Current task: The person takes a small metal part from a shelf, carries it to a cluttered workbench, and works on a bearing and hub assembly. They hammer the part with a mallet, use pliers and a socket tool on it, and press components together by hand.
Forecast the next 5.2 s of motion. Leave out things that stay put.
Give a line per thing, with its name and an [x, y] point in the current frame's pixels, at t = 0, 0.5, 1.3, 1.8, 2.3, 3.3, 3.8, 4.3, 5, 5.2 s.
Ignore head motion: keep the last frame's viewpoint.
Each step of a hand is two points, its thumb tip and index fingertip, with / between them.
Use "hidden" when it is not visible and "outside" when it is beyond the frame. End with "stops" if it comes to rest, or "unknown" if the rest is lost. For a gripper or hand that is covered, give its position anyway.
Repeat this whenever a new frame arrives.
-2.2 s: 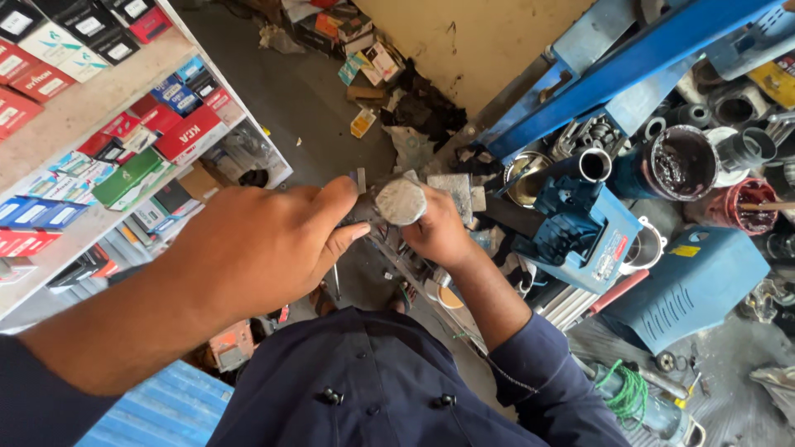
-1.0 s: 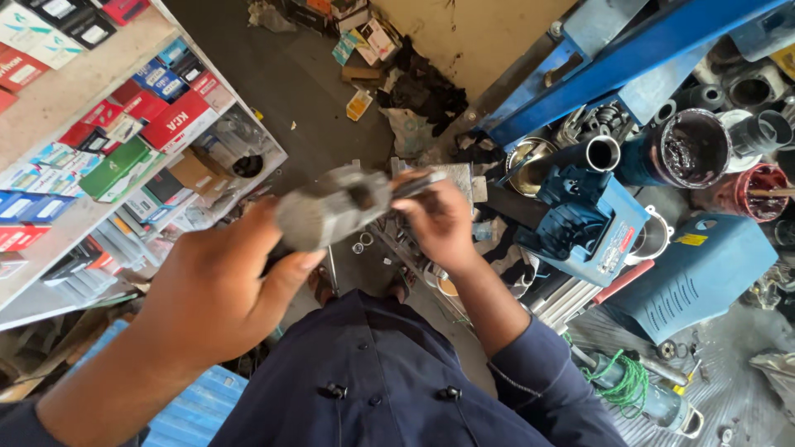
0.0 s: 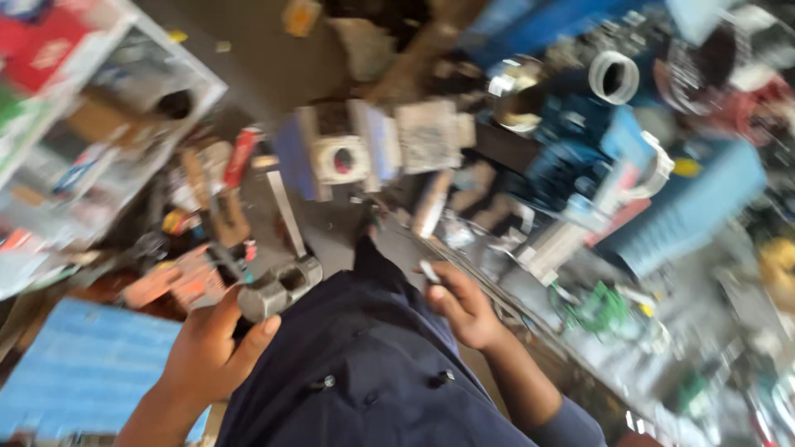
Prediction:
steel hammer with black and blue handle: [273, 296] [500, 311] [694, 326] [694, 310] stops
steel punch rod: [431, 273] [614, 348] [703, 348] stops
small worn ball bearing: hidden hidden hidden hidden hidden hidden hidden hidden [120, 434] [190, 444]
left hand: [273, 321]/[265, 290] [492, 340]/[505, 301] [725, 364]/[728, 330] [476, 369]/[470, 343] outside/[325, 435] [260, 430]/[253, 424] [266, 340]/[262, 335] [273, 337]/[269, 331] [161, 414]/[131, 423] [210, 425]/[180, 425]
right hand: [430, 287]/[415, 269] [638, 359]/[646, 335] [663, 365]/[674, 348] [740, 308]/[754, 300] [439, 400]/[426, 395] [241, 332]/[243, 318] unknown

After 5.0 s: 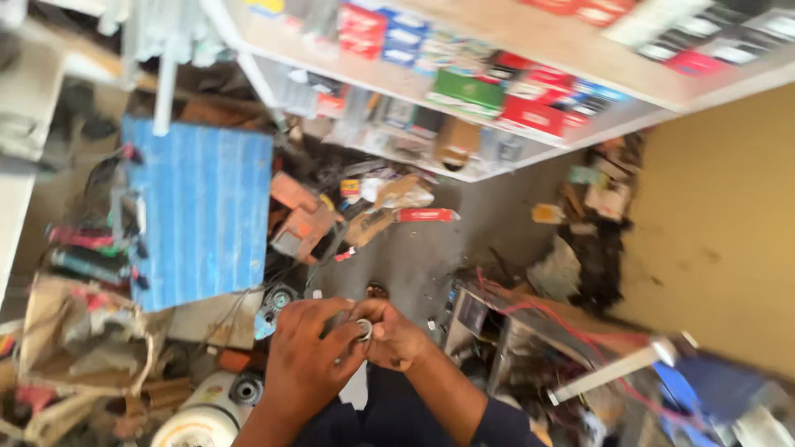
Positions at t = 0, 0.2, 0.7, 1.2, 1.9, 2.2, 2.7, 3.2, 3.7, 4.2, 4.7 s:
square metal bearing housing: [763, 430] [763, 430] [763, 430] [763, 430] [763, 430] [763, 430] [763, 430] [763, 430] [756, 425] outside outside
small worn ball bearing: [363, 330] [368, 402] outside outside outside outside stops
steel vise handle: [609, 374] [609, 374] [609, 374] [609, 374] [609, 374] [609, 374] [609, 374] [609, 374] [649, 388] [704, 363] [678, 353]
left hand: [360, 343]/[357, 326] [368, 400]/[374, 375] outside outside outside outside outside outside [647, 377]/[634, 437] [762, 350]/[733, 330] outside
right hand: [364, 324]/[333, 315] [370, 400]/[347, 381] outside outside outside outside outside outside [728, 433]/outside outside outside

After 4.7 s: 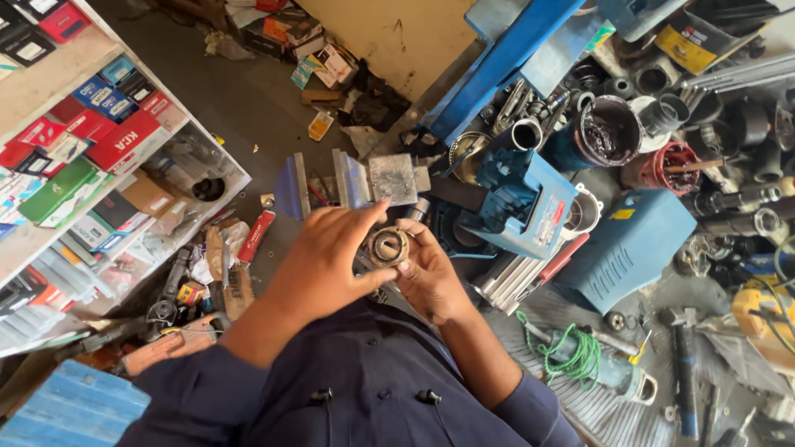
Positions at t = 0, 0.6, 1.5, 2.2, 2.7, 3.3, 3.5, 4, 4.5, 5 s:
square metal bearing housing: [388, 246] [400, 179] stops
small blue and clear plastic packet: [427, 266] [427, 266] [396, 289] [385, 301] [406, 271] [418, 271] [414, 272] hidden hidden hidden
shiny ball bearing with dark seal: hidden hidden hidden hidden hidden [405, 271] [402, 275] [382, 203] [378, 218] [390, 202]
left hand: [388, 274]/[384, 203] [391, 213]/[398, 164] [366, 292]/[374, 264] [375, 290]/[370, 286] [393, 284]/[397, 266] [410, 282]/[403, 253] [410, 280]/[412, 264] [382, 214]/[384, 197] [377, 218]/[373, 212] [382, 205]/[377, 193]
right hand: [403, 260]/[398, 223] [436, 299]/[441, 283] [394, 300]/[400, 283] [396, 295]/[401, 287] [423, 263]/[403, 268] [429, 277]/[416, 263] [426, 277]/[421, 266] [407, 252]/[414, 222] [372, 233]/[385, 207] [386, 221]/[397, 206]

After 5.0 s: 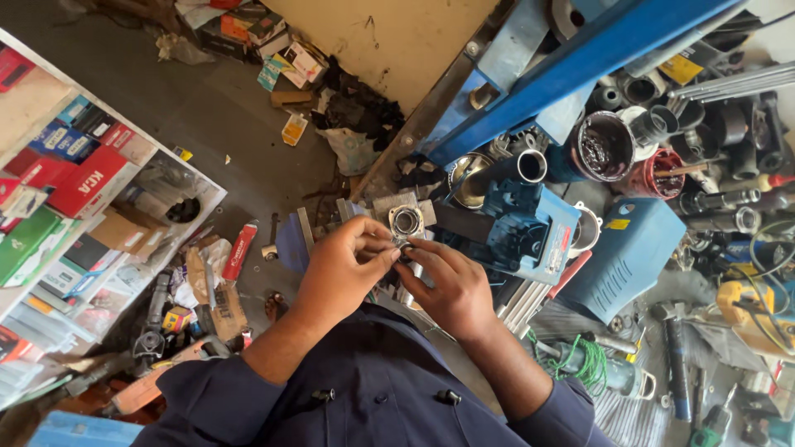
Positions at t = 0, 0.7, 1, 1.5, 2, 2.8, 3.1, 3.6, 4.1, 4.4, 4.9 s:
shiny ball bearing with dark seal: [402, 250] [405, 221] stops
left hand: [394, 252]/[386, 238] [366, 252]/[368, 241] [381, 234]/[377, 222] [401, 216]/[377, 216] [399, 225]/[378, 221] [392, 227]/[379, 211] [397, 225]/[375, 209] [330, 280]/[339, 271] [358, 305]/[372, 299] [434, 319]/[445, 314] [491, 334]/[509, 334]
right hand: [400, 269]/[411, 254] [408, 233]/[410, 225] [416, 222]/[422, 207] [410, 213]/[412, 211] [411, 218]/[410, 209] [405, 223]/[406, 216] [403, 221]/[410, 202] [417, 305]/[419, 290] [482, 348]/[482, 340] [621, 348]/[628, 341] [619, 355]/[620, 337]

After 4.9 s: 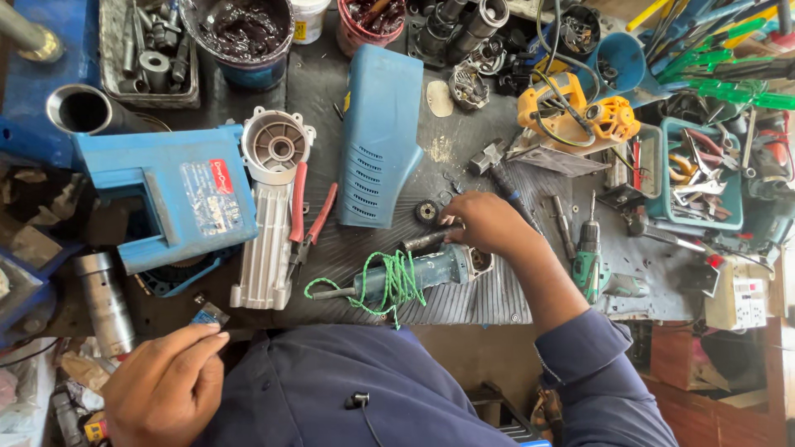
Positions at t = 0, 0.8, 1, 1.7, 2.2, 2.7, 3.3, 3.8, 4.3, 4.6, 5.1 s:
steel hammer with black and blue handle: [506, 184] [506, 184] [506, 184] [506, 184] [506, 184] [506, 184] [506, 184] [506, 184] [508, 195] [514, 182] [448, 200]
steel punch rod: [563, 227] [563, 227] [563, 227] [565, 213] [558, 176] outside outside outside outside outside outside
small yellow screwdriver: hidden [465, 214] [470, 212] hidden hidden hidden [421, 213] [389, 229] stops
left hand: [205, 340]/[218, 331] [233, 337]/[242, 326] [216, 322]/[223, 311] [209, 307]/[217, 302] [226, 352]/[215, 335] [49, 349]/[13, 325] outside outside outside outside outside
right hand: [448, 241]/[443, 220] [469, 222]/[479, 218] [465, 224]/[476, 218] [548, 216]/[579, 215] [543, 182]/[541, 165] [169, 329]/[161, 306] [413, 220]/[420, 190] [421, 192]/[441, 181] [484, 193]/[512, 182] [492, 186]/[518, 179] [414, 210]/[420, 228]

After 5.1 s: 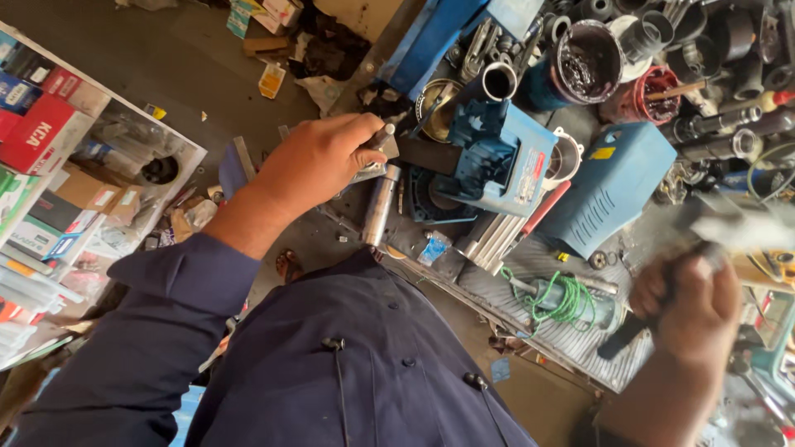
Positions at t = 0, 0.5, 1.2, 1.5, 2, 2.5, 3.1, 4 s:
steel hammer with black and blue handle: [696, 267] [472, 105] [455, 111] [453, 113] [424, 120] [422, 125] [473, 113] [543, 112]
left hand: [384, 159]/[376, 126] [385, 158]/[377, 129] [381, 161]/[379, 127] [381, 161]/[379, 127] [378, 153]/[377, 133] [377, 157]/[372, 145] [376, 151]/[372, 127] [380, 155]/[375, 129]
right hand: [696, 263]/[678, 276] [473, 154]/[488, 105] [461, 157]/[478, 107] [462, 158]/[478, 106] [446, 165]/[452, 118] [424, 149]/[439, 105] [482, 159]/[493, 117] [505, 147]/[512, 135]

